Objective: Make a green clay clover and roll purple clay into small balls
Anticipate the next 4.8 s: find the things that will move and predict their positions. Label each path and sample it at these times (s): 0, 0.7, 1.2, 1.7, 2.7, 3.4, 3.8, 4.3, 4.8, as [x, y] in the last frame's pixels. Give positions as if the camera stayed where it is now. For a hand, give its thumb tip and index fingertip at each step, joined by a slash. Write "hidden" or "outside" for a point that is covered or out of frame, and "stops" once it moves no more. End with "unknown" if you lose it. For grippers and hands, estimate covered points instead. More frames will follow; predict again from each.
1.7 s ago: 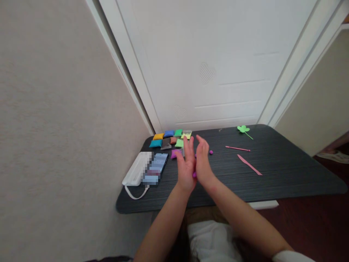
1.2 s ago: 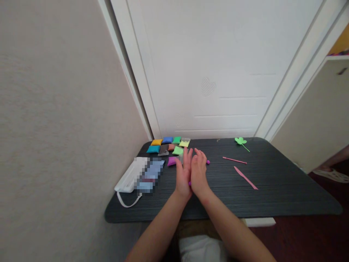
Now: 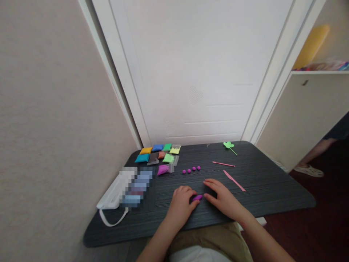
pink plastic clay knife: [234, 180] [220, 185] [204, 195] [205, 199] [206, 196] [203, 199] [204, 199] [207, 191] [202, 194]
purple clay log: [197, 197] [197, 194] [197, 195] [198, 195] [197, 197] [196, 196] [196, 196] [183, 192] [177, 191]
left hand: [199, 201]/[199, 196] [200, 198]/[198, 194] [198, 196]/[198, 196] [199, 196]/[199, 195] [198, 198]/[197, 198] [197, 198]/[197, 198] [197, 197]/[196, 199] [187, 194]/[188, 194] [184, 188]/[186, 181]
right hand: [210, 193]/[206, 182] [222, 186]/[221, 187] [208, 199]/[206, 201] [207, 199]/[207, 201] [208, 198]/[207, 198] [206, 201]/[206, 203] [206, 201]/[207, 202] [209, 196]/[206, 194] [207, 199]/[203, 198]

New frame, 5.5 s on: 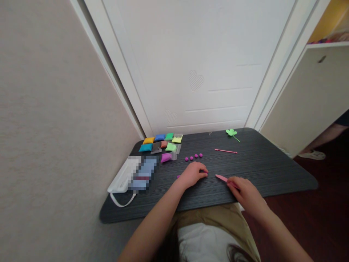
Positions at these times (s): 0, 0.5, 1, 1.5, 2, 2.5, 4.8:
pink plastic clay knife: [228, 181] [235, 174] [230, 177] stops
small purple clay ball: [206, 175] [201, 171] [164, 169] [170, 168] [173, 171] [185, 181] hidden
left hand: [208, 174]/[209, 173] [202, 174]/[202, 167] [162, 166]/[163, 166] [168, 170]/[170, 162] [171, 170]/[176, 167] [178, 169]/[186, 166] unknown
right hand: [230, 185]/[227, 183] [238, 178]/[236, 178] [201, 181]/[197, 178] [174, 178]/[174, 176] [185, 173]/[181, 166] [186, 188]/[184, 182] [188, 202]/[183, 165]

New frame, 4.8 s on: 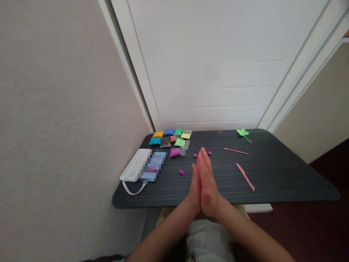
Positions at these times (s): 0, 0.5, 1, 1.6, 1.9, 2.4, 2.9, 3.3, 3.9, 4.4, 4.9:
small purple clay ball: hidden hidden [202, 188] [202, 187] [201, 189] [200, 188] [198, 180] [190, 178] [195, 182] [215, 153] [214, 153]
right hand: [203, 197]/[197, 160] [207, 189]/[202, 156] [210, 184]/[204, 154] [220, 180]/[207, 155] [218, 191]/[208, 158] [211, 180]/[205, 155] [233, 168]/[223, 159] [225, 170]/[220, 166] [197, 186]/[194, 181] [216, 154]/[213, 148] [215, 156]/[213, 149]

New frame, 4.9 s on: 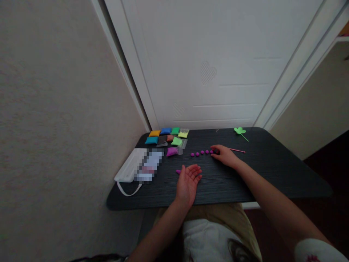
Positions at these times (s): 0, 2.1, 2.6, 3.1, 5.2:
small purple clay ball: [212, 151] hidden [202, 188] [200, 191] hidden

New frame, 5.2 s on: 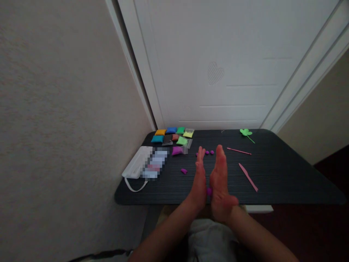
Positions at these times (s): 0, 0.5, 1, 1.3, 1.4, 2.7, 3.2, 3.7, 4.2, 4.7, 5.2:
small purple clay ball: hidden hidden [204, 188] [205, 190] [204, 189] [203, 185] [207, 189] [208, 189] [202, 186] [200, 178] [201, 179]

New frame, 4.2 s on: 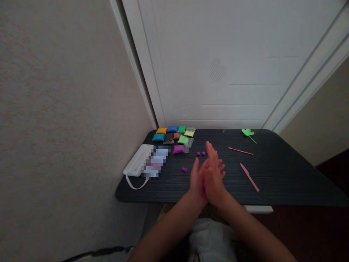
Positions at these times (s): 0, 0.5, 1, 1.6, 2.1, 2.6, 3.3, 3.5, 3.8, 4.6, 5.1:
purple clay log: [184, 170] [184, 170] [184, 170] [184, 170] [184, 170] [186, 170] [205, 173] [215, 178] [220, 176] hidden hidden
small purple clay ball: [204, 186] [202, 177] [203, 178] [221, 151] [220, 151] [221, 152] stops
left hand: [200, 159]/[214, 155] [197, 161]/[209, 158] [195, 159]/[210, 159] [180, 161]/[182, 159] [180, 164]/[182, 161] [184, 174]/[189, 167] [202, 176]/[204, 169] [212, 182]/[214, 169] [200, 173]/[202, 164] [177, 164]/[175, 158] [177, 164]/[175, 158]
right hand: [211, 169]/[209, 145] [225, 172]/[220, 164] [207, 182]/[205, 178] [221, 152]/[220, 150] [220, 153]/[218, 149] [220, 154]/[219, 149] [225, 172]/[221, 163] [215, 183]/[212, 179] [219, 181]/[218, 179] [186, 187]/[182, 168] [192, 188]/[187, 170]

